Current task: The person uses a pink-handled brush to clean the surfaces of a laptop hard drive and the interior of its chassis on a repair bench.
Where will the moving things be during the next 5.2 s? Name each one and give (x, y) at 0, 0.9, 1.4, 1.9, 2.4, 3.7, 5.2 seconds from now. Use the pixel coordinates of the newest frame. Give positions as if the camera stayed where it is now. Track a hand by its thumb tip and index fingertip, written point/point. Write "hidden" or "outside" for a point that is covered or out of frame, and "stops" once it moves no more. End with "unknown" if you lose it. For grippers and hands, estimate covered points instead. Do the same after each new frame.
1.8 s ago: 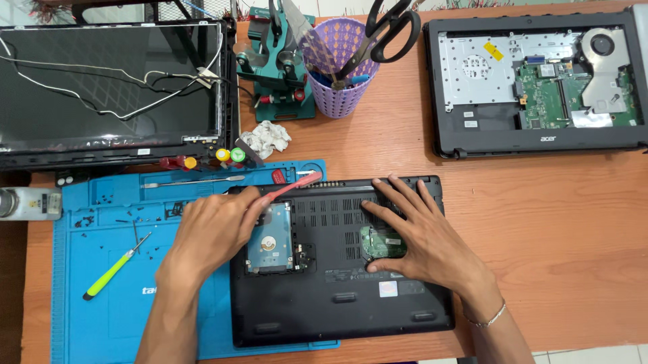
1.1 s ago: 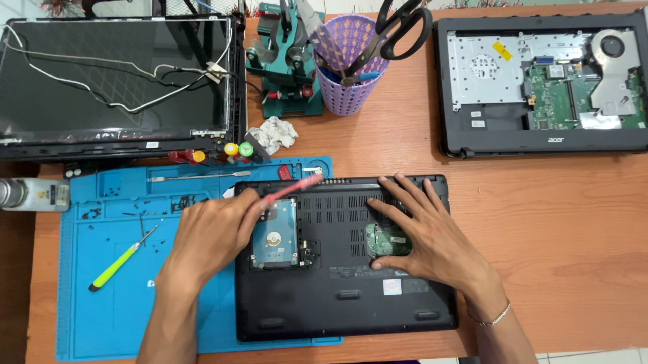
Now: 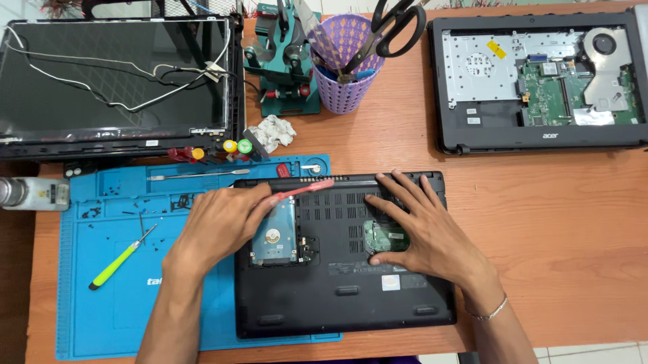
pink toothbrush: (279, 196) (258, 210) (259, 218) (262, 224) (265, 230) (271, 209) (269, 208)
left hand: (274, 199)/(267, 199) (251, 213)/(241, 218) (251, 221)/(239, 227) (252, 228)/(239, 233) (256, 235)/(243, 237) (262, 214)/(248, 216) (261, 213)/(251, 215)

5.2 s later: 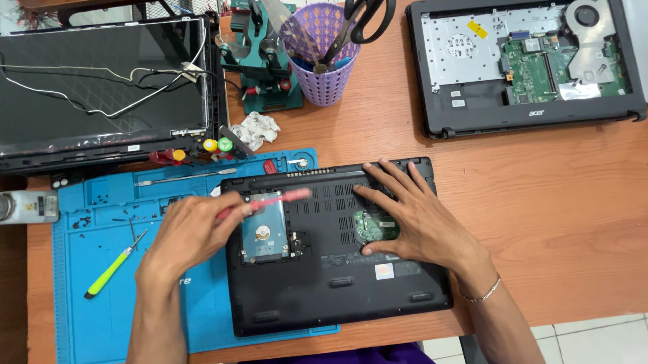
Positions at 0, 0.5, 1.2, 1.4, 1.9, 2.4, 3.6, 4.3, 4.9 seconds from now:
pink toothbrush: (257, 204) (285, 212) (306, 206) (311, 201) (331, 196) (343, 192) (365, 201) (376, 184) (371, 165)
left hand: (249, 209)/(240, 212) (276, 215)/(270, 213) (300, 209)/(287, 211) (306, 205)/(292, 210) (326, 200)/(310, 205) (338, 196)/(321, 201) (361, 203)/(343, 204) (372, 187)/(354, 190) (367, 169)/(349, 171)
right hand: (364, 257)/(359, 189) (367, 255)/(360, 186) (400, 229)/(403, 166) (418, 216)/(421, 160) (424, 217)/(426, 163) (426, 215)/(428, 163) (426, 231)/(440, 162) (425, 232)/(438, 169) (428, 230)/(440, 169)

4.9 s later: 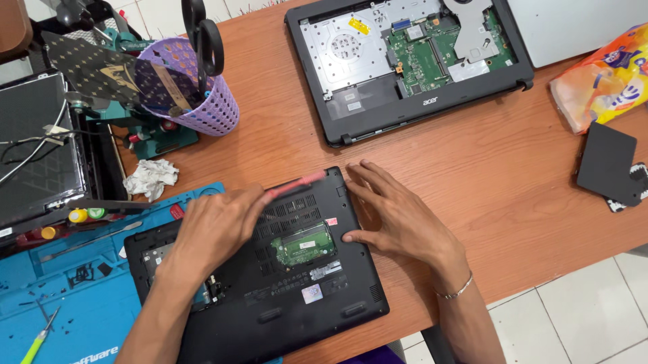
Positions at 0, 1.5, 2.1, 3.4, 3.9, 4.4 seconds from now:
pink toothbrush: (272, 193) (263, 196) (238, 206) (360, 256) (393, 211) (379, 197)
left hand: (267, 199)/(252, 203) (255, 202)/(245, 204) (233, 211)/(224, 216) (276, 266)/(285, 254) (267, 256)/(272, 245) (269, 254)/(272, 245)
right hand: (343, 247)/(348, 181) (347, 243)/(354, 191) (348, 242)/(352, 189) (352, 235)/(349, 217) (376, 206)/(372, 199) (363, 197)/(361, 187)

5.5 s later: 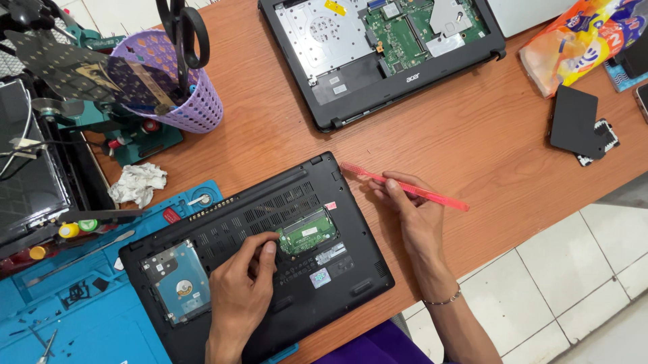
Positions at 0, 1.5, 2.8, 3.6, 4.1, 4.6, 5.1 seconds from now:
pink toothbrush: (404, 187) (386, 211) (387, 228) (382, 220) (385, 217) (382, 222) (384, 223)
left hand: (272, 244)/(275, 235) (273, 244)/(276, 237) (272, 248)/(274, 240) (263, 256)/(266, 246) stops
right hand: (390, 182)/(385, 173) (372, 210)/(365, 203) (370, 227)/(364, 224) (370, 225)/(365, 222) (374, 226)/(369, 217) (378, 220)/(370, 210) (401, 220)/(406, 213)

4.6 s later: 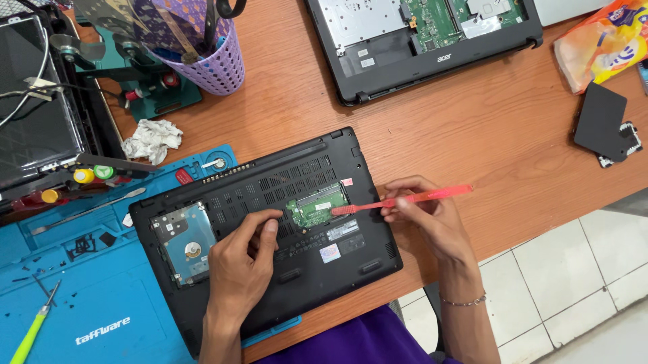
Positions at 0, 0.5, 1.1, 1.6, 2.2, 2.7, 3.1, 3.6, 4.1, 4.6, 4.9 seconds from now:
pink toothbrush: (401, 200) (402, 202) (388, 213) (384, 188) (378, 185) (371, 182) (371, 186) (373, 189) (387, 186) (393, 189) (397, 198)
left hand: (276, 224)/(278, 215) (277, 223)/(279, 214) (276, 224)/(280, 215) (270, 226)/(272, 217) (251, 230)/(256, 221) stops
right hand: (397, 198)/(389, 188) (420, 200)/(426, 193) (397, 214)/(402, 215) (389, 191)/(393, 185) (386, 186)/(386, 181) (379, 183)/(380, 174) (378, 188)/(389, 183) (380, 191)/(393, 188) (398, 187)/(407, 186) (399, 191)/(405, 186) (404, 199)/(412, 193)

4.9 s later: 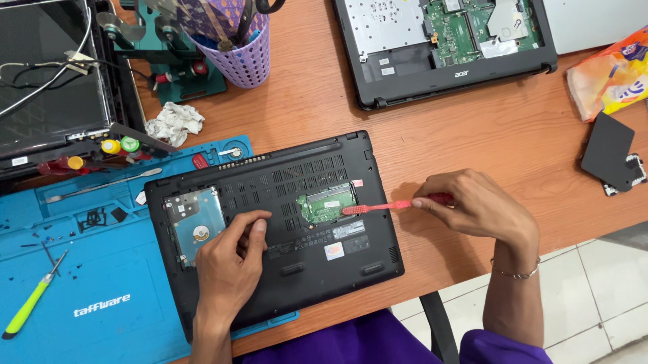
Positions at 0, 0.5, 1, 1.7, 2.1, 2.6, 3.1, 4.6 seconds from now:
pink toothbrush: (408, 204) (397, 208) (396, 209) (373, 211) (365, 207) (356, 210) (350, 203) (413, 193)
left hand: (264, 223)/(268, 216) (264, 224)/(266, 217) (263, 224)/(267, 217) (263, 226)/(267, 219) (262, 226)/(267, 218) (258, 228)/(262, 220) (249, 231)/(255, 223) (248, 239)/(254, 231)
right hand: (416, 205)/(424, 201) (404, 206)/(407, 206) (402, 209)/(406, 207) (377, 212)/(387, 206) (373, 209)/(380, 205) (363, 212)/(373, 207) (357, 205)/(363, 197) (420, 197)/(423, 197)

